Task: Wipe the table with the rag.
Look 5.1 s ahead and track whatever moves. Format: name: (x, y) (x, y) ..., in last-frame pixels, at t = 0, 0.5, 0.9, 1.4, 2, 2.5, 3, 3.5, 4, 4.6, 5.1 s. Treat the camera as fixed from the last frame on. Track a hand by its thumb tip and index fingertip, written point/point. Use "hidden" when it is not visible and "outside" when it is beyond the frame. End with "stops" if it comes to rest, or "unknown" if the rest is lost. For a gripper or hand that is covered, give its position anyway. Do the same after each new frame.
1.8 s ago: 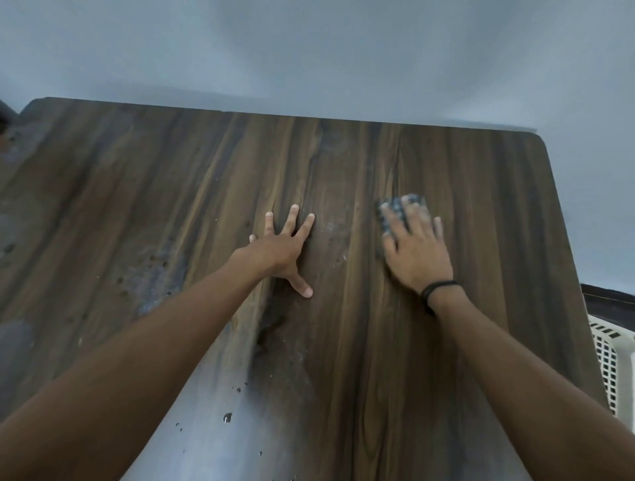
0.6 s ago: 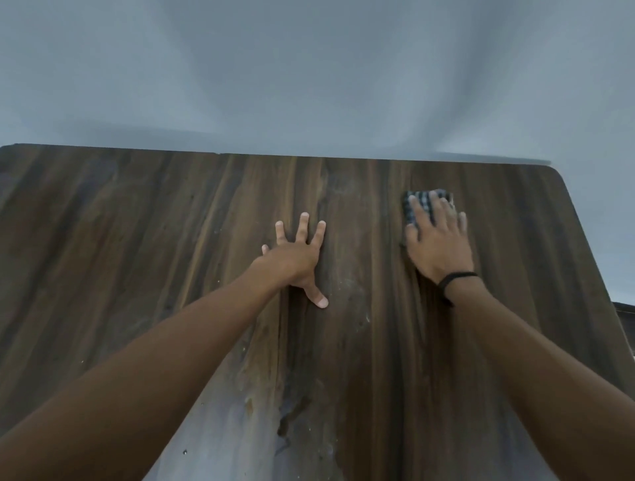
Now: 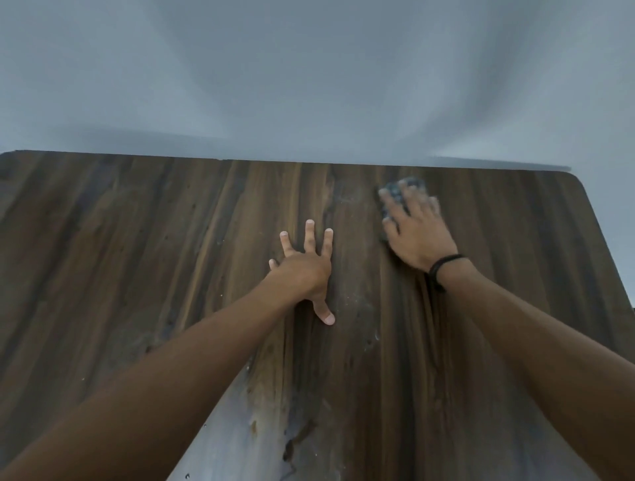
blue checkered rag: (402, 197) (403, 180) (406, 178) (385, 173) (390, 210) (387, 199) (341, 168) (358, 219) (370, 276) (344, 383) (342, 397)
left hand: (329, 322)/(327, 231) (330, 322)/(328, 229) (330, 321)/(328, 228) (331, 322)/(328, 228) (331, 323)/(329, 231) (298, 294)/(304, 208) (298, 294)/(306, 208) (297, 293)/(304, 208) (299, 294)/(302, 214) (293, 348)/(300, 254) (296, 349)/(300, 254)
right hand: (392, 216)/(390, 188) (388, 198)/(388, 171) (393, 191)/(393, 166) (371, 187)/(369, 161) (375, 228)/(376, 199) (366, 214)/(373, 188) (325, 182)/(323, 157) (348, 238)/(347, 209) (356, 301)/(359, 266) (335, 419)/(323, 374) (326, 431)/(325, 382)

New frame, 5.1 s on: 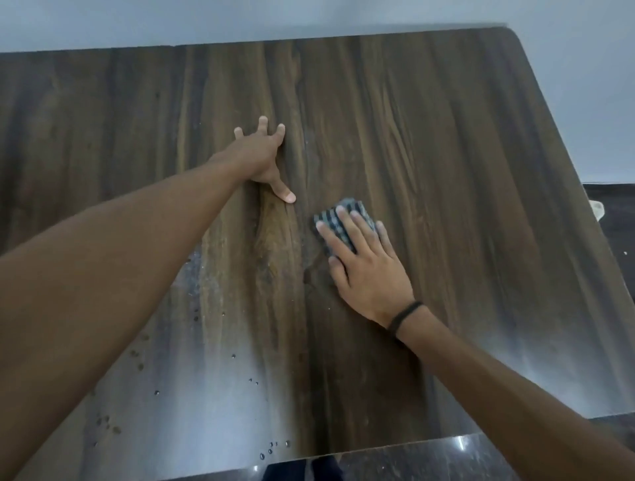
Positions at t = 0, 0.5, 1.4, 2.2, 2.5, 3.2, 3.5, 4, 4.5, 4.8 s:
blue checkered rag: (344, 226) (362, 243) (363, 365) (321, 380) (327, 363) (316, 245) (297, 227) (290, 182) (293, 146) (288, 141)
left hand: (295, 206)/(281, 127) (294, 206)/(280, 134) (283, 278)/(272, 191) (283, 280)/(271, 190) (283, 280)/(271, 192) (258, 257)/(252, 164) (233, 227)/(230, 140) stops
right hand: (335, 255)/(327, 220) (349, 270)/(345, 233) (361, 404)/(344, 362) (324, 415)/(301, 376) (327, 400)/(308, 360) (300, 274)/(296, 237) (287, 254)/(280, 220) (281, 205)/(275, 172) (278, 171)/(275, 138) (278, 164)/(271, 133)

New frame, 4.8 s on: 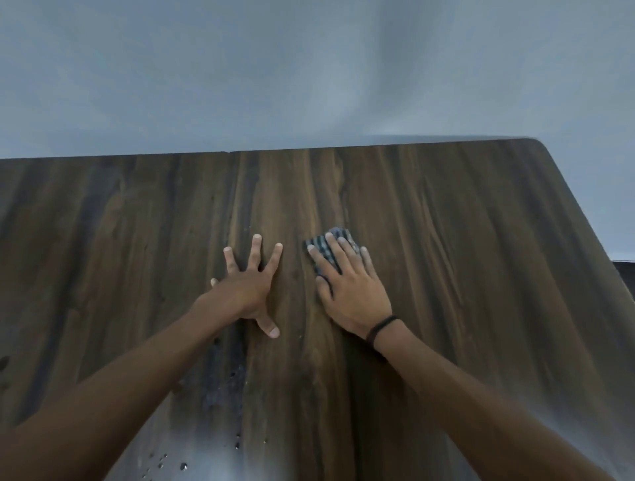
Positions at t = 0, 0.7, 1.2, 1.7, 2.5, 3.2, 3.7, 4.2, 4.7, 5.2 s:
blue checkered rag: (332, 251) (358, 187) (348, 155) (325, 155) (308, 170) (295, 179) (307, 219) (321, 241) (306, 276) (317, 330)
left hand: (275, 339)/(279, 247) (283, 257)/(282, 184) (282, 256)/(282, 183) (282, 256)/(282, 183) (260, 253)/(260, 181) (259, 255)/(259, 182) (260, 255)/(258, 182) (261, 254)/(255, 183) (254, 329)/(258, 240) (250, 382)/(248, 281)
right hand: (322, 273)/(316, 242) (341, 201)/(344, 175) (333, 166)/(337, 143) (310, 168)/(311, 144) (300, 184)/(295, 160) (290, 193)/(285, 169) (301, 237)/(298, 210) (311, 263)/(307, 232) (303, 298)/(298, 265) (308, 354)/(301, 316)

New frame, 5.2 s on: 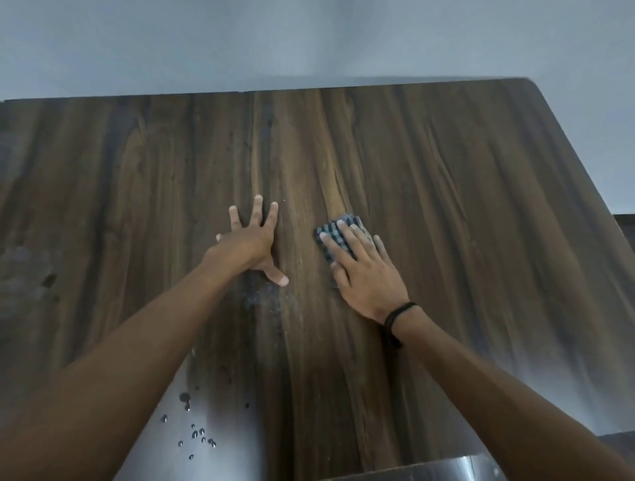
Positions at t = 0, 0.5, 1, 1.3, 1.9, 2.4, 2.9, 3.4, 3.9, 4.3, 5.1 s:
blue checkered rag: (342, 239) (339, 300) (346, 326) (350, 339) (388, 374) (378, 390) (362, 385) (319, 392) (322, 318) (332, 260) (322, 206)
left hand: (284, 287)/(274, 205) (287, 301)/(277, 214) (277, 331)/(274, 234) (279, 331)/(274, 234) (274, 379)/(261, 270) (266, 381)/(258, 275) (268, 382)/(261, 274) (267, 381)/(259, 275) (261, 340)/(249, 243) (243, 292)/(233, 206) (246, 241)/(233, 163)
right hand: (336, 259)/(327, 228) (329, 325)/(322, 289) (337, 356)/(327, 318) (346, 367)/(334, 329) (374, 401)/(374, 358) (364, 417)/(365, 371) (350, 413)/(346, 369) (314, 426)/(300, 383) (315, 348)/(306, 309) (323, 279)/(322, 246) (311, 221)/(310, 193)

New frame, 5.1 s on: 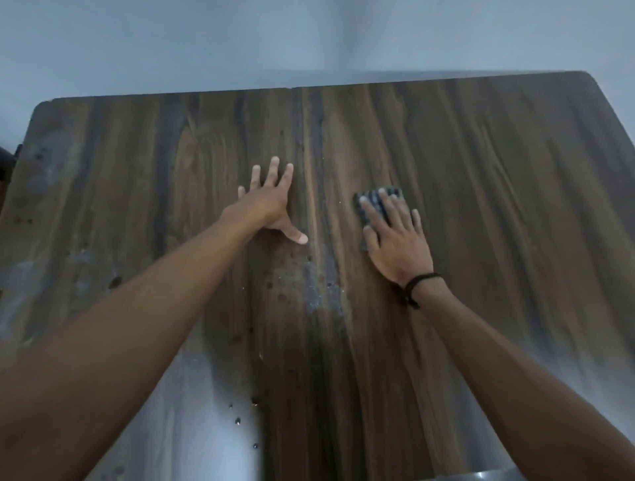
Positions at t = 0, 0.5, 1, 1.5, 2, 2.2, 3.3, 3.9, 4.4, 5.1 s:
blue checkered rag: (380, 210) (354, 188) (343, 154) (346, 125) (349, 101) (353, 90) (313, 105) (340, 146) (344, 168) (339, 234)
left hand: (305, 246)/(288, 166) (308, 224)/(293, 151) (306, 193)/(286, 123) (301, 191)/(286, 124) (301, 191)/(285, 123) (300, 191)/(285, 121) (284, 178)/(261, 113) (271, 207)/(264, 136) (271, 206)/(262, 133) (274, 253)/(253, 176)
right hand: (370, 226)/(367, 197) (349, 211)/(341, 183) (338, 172)/(332, 146) (336, 142)/(335, 116) (335, 116)/(336, 92) (338, 103)/(342, 81) (308, 119)/(302, 97) (327, 163)/(328, 136) (330, 186)/(331, 158) (333, 254)/(327, 223)

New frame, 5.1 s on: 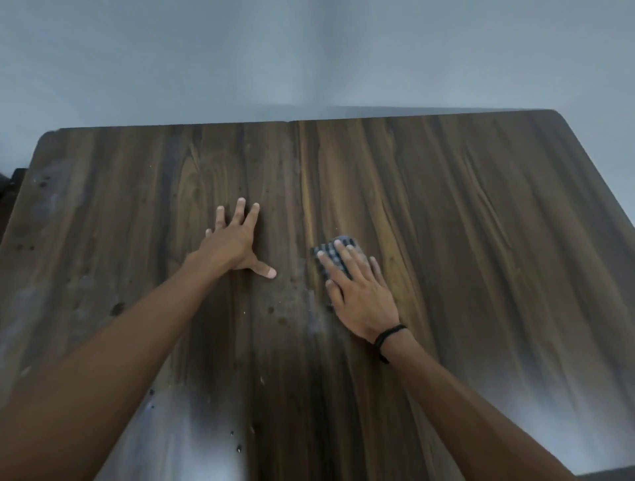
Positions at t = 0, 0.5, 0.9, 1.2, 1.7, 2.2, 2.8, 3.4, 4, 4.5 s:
blue checkered rag: (337, 259) (350, 291) (363, 312) (346, 336) (375, 347) (383, 401) (400, 434) (369, 411) (358, 350) (339, 298)
left hand: (274, 277)/(255, 204) (278, 309)/(256, 229) (286, 328)/(260, 244) (289, 329)/(261, 245) (292, 376)/(261, 288) (285, 387)/(253, 301) (283, 397)/(252, 307) (283, 397)/(251, 306) (283, 391)/(250, 306) (258, 328)/(224, 256)
right hand: (331, 278)/(326, 248) (344, 312)/(335, 280) (351, 337)/(346, 302) (337, 364)/(329, 328) (360, 373)/(357, 334) (376, 427)/(373, 383) (383, 461)/(385, 412) (347, 436)/(352, 390) (334, 375)/(341, 335) (327, 319)/(328, 286)

